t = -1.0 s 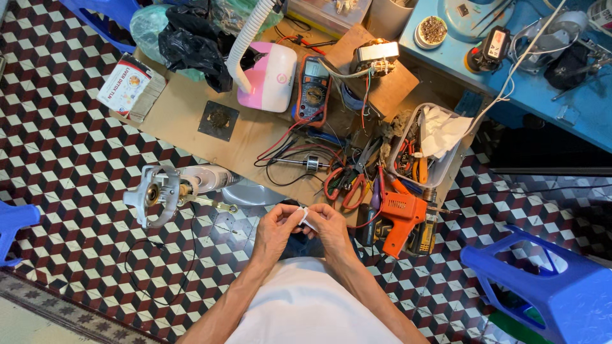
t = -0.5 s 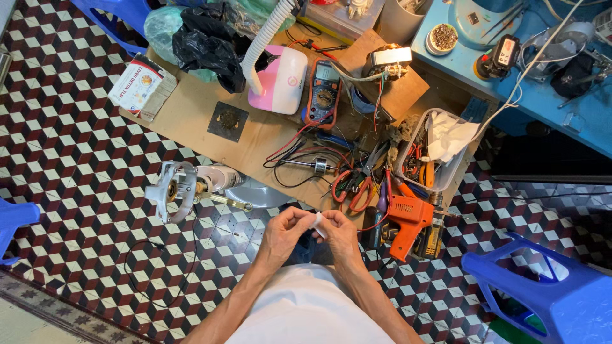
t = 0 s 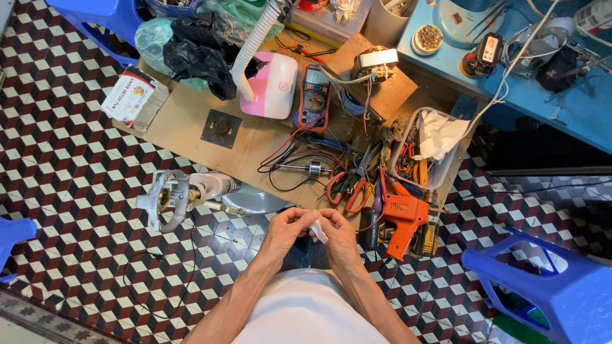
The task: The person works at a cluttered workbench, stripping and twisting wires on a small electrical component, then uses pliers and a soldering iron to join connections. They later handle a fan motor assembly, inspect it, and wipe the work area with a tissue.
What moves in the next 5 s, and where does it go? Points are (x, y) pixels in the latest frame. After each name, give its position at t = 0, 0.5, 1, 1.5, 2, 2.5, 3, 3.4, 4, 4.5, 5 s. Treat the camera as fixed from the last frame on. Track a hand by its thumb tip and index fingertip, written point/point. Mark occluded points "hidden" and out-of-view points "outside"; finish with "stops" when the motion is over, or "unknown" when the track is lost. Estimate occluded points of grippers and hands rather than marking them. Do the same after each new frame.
small white paper piece: (318, 229) (303, 230) (309, 230) (313, 235) (320, 239) (328, 236) (345, 225) (361, 235) (369, 235) (352, 246) (356, 238)
orange soldering gun: (404, 214) (404, 214) (404, 214) (404, 214) (408, 220) (413, 222) (606, 216) outside (609, 105) stops
large red-handled scissors: (362, 182) (366, 175) (355, 169) (370, 173) stops
large crumpled white tissue: (439, 135) (439, 135) (439, 135) (439, 135) (439, 135) (439, 135) (439, 135) (439, 135) (439, 135) (408, 129) (421, 134)
left hand: (313, 216)/(314, 218) (297, 213)/(296, 221) (306, 214)/(304, 223) (309, 217)/(307, 226) (315, 221)/(314, 229) (328, 214)/(327, 223) (343, 203)/(343, 211) (350, 217)/(352, 223) (354, 221)/(358, 229) (339, 236)/(344, 241) (342, 227)/(347, 234)
right hand: (318, 215)/(314, 213) (345, 180)/(359, 173) (328, 178)/(340, 164) (365, 199)/(369, 187) (422, 236)/(420, 241) (410, 228)/(410, 229) outside outside/(606, 113) (469, 160)/(465, 154) (403, 125)/(404, 121) (422, 139)/(422, 139)

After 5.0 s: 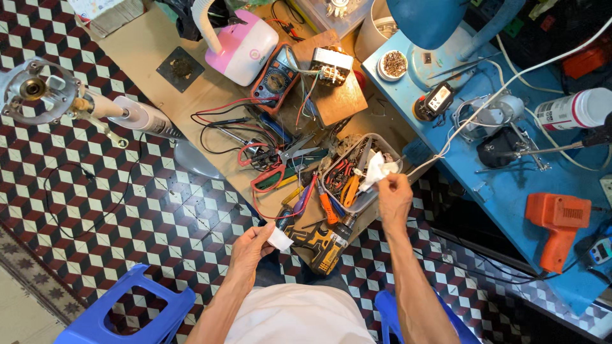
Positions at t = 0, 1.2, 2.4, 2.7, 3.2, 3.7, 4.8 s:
small white paper piece: (279, 240) (282, 245) (270, 243) (317, 245) (353, 315) (335, 283) (328, 290)
large crumpled white tissue: (379, 170) hidden (359, 210) (359, 210) (359, 210) (359, 210) hidden
small white tissue scrap: hidden hidden hidden hidden (386, 268) (386, 268) (334, 288)
left hand: (270, 224)/(273, 233) (276, 228)/(278, 236) (262, 226)/(265, 233) (312, 229)/(311, 235) (366, 300)/(356, 302) (344, 271)/(339, 271) (333, 285)/(327, 286)
right hand: (381, 176)/(382, 176) (338, 181)/(334, 165) (369, 246)/(368, 242) (369, 272)/(373, 264) (381, 324)/(392, 322) (366, 275)/(377, 265) (326, 269)/(325, 260)

